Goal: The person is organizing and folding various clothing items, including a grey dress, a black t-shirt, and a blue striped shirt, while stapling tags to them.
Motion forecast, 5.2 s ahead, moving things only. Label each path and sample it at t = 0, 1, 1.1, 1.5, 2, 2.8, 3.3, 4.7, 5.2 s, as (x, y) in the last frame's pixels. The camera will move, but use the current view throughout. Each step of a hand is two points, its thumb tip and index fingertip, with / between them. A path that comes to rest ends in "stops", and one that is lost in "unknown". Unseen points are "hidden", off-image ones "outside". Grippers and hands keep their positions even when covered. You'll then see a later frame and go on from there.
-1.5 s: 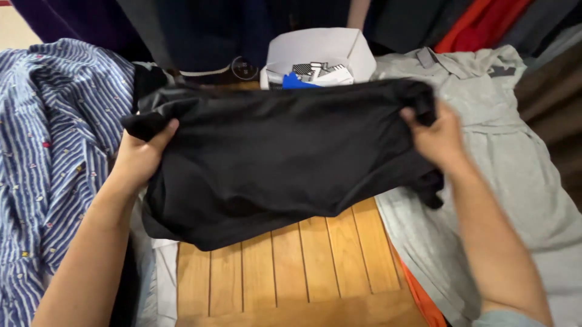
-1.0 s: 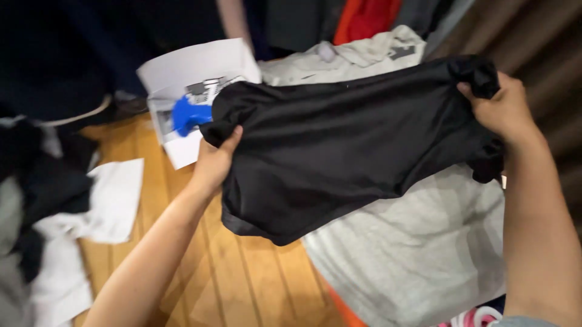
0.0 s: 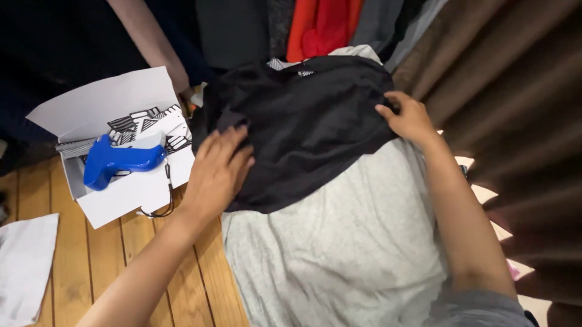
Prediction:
black printed t-shirt: (300, 132) (299, 129) (299, 127) (304, 135) (335, 200) (365, 235) (364, 226) (352, 199) (349, 211)
left hand: (253, 159)/(250, 147) (180, 177)/(173, 161) (177, 194)/(175, 172) (134, 194)/(154, 167) (202, 326)/(251, 308) outside (330, 180)/(323, 153) (227, 91)/(220, 87) (221, 99)/(215, 81)
right hand: (379, 106)/(386, 96) (388, 140)/(394, 117) (393, 133)/(402, 117) (466, 122)/(453, 105) (547, 195)/(537, 176) outside/(579, 279) (386, 183)/(394, 159) (272, 80)/(266, 68) (236, 110)/(227, 64)

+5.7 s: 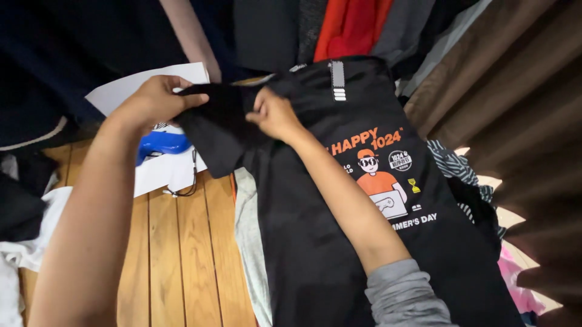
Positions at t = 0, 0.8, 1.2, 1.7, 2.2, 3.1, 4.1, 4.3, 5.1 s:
black printed t-shirt: (364, 209) (370, 212) (372, 209) (370, 209) (374, 213) (358, 258) (336, 231) stops
left hand: (206, 98)/(199, 94) (275, 105)/(263, 98) (257, 92)/(259, 89) (246, 82)/(245, 82) (330, 133)/(324, 113) (313, 317)/(326, 259) outside outside outside
right hand: (247, 117)/(257, 109) (339, 124)/(337, 106) (276, 185)/(301, 189) (248, 202)/(249, 196) (344, 176)/(356, 150) (355, 307)/(379, 264) (179, 265)/(174, 235) (75, 276)/(63, 246) outside

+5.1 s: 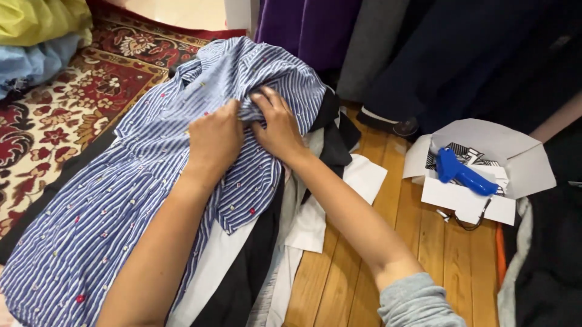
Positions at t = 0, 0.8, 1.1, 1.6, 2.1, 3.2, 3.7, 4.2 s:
blue striped shirt: (155, 177) (218, 212) (282, 236) (390, 258) (374, 282) (394, 289) (401, 301) (397, 309)
left hand: (235, 120)/(235, 113) (230, 255)/(231, 237) (330, 299)/(327, 290) (447, 281)/(427, 273) (338, 221)/(337, 215) (333, 170)/(336, 161) (374, 250)/(371, 238) (371, 213)/(373, 185)
right hand: (253, 121)/(251, 96) (361, 204)/(345, 199) (433, 239)/(412, 227) (484, 277)/(479, 257) (476, 285)/(466, 277) (505, 247)/(505, 242) (436, 280)/(435, 268) (423, 246)/(423, 219)

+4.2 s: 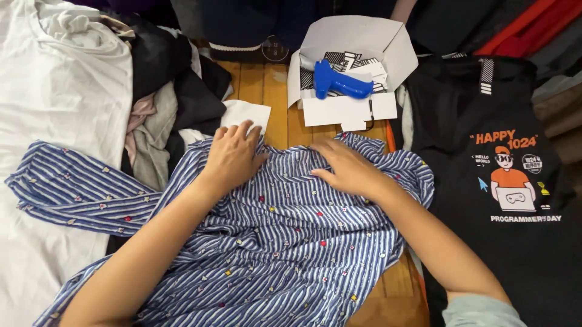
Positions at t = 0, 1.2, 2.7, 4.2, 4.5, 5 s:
blue striped shirt: (277, 250) (270, 247) (270, 244) (277, 235) (279, 229) (279, 237)
left hand: (266, 158)/(259, 129) (271, 135)/(273, 130) (293, 165)/(292, 165) (225, 145)/(223, 119) (164, 83)/(161, 78) (222, 146)/(235, 140)
right hand: (314, 174)/(310, 147) (326, 135)/(324, 137) (308, 160)/(305, 150) (398, 96)/(405, 90) (422, 136)/(424, 132) (394, 137)/(392, 133)

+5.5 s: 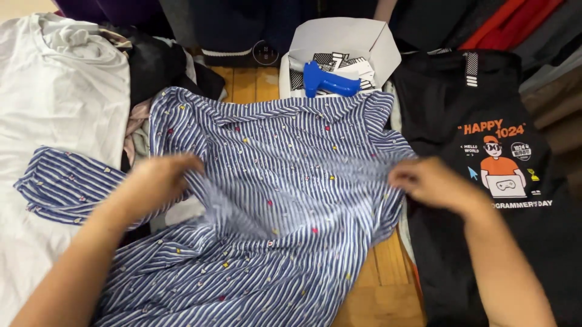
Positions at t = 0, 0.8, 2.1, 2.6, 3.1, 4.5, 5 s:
blue striped shirt: (273, 232) (266, 210) (288, 235) (291, 238) (291, 232) (293, 217) (293, 217)
blue tagging gun: (327, 82) (327, 82) (327, 82) (327, 82) (327, 82) (363, 52) (365, 53)
left hand: (179, 179)/(204, 171) (190, 159)/(162, 164) (223, 180)/(224, 160) (208, 176)/(192, 147) (192, 130)/(203, 122) (311, 83)/(312, 76) (342, 83)/(338, 74)
right hand: (393, 184)/(392, 187) (365, 151)/(370, 160) (339, 178)/(335, 160) (351, 166)/(354, 153) (387, 141)/(389, 135) (364, 75)/(373, 45) (365, 73)/(375, 47)

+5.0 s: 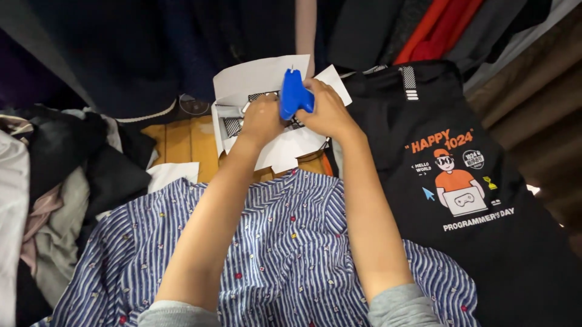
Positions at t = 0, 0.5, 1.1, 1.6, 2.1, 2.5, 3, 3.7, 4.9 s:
blue tagging gun: (294, 94) (298, 80) (293, 84) (275, 112) (259, 123) (254, 130) (272, 120) (275, 90) (235, 132)
white cardboard box of tags: (271, 114) (271, 114) (273, 115) (264, 116) (257, 119) stops
clear strip of tag fasteners: hidden hidden hidden (228, 104) (215, 120) (190, 106) (193, 109) (171, 127) (201, 153)
left hand: (285, 119)/(280, 110) (263, 92)/(266, 86) (228, 113)/(226, 115) (210, 115)/(206, 104) (215, 135)/(205, 118) (188, 125)/(178, 109) (191, 123)/(191, 107) (187, 127)/(181, 119) (198, 152)/(198, 152)
right hand: (299, 114)/(304, 84) (298, 101)/(304, 72) (292, 103)/(297, 78) (280, 127)/(283, 98) (254, 126)/(248, 81) (254, 111)/(240, 94) (284, 123)/(284, 102) (267, 115)/(273, 82) (219, 154)/(214, 132)

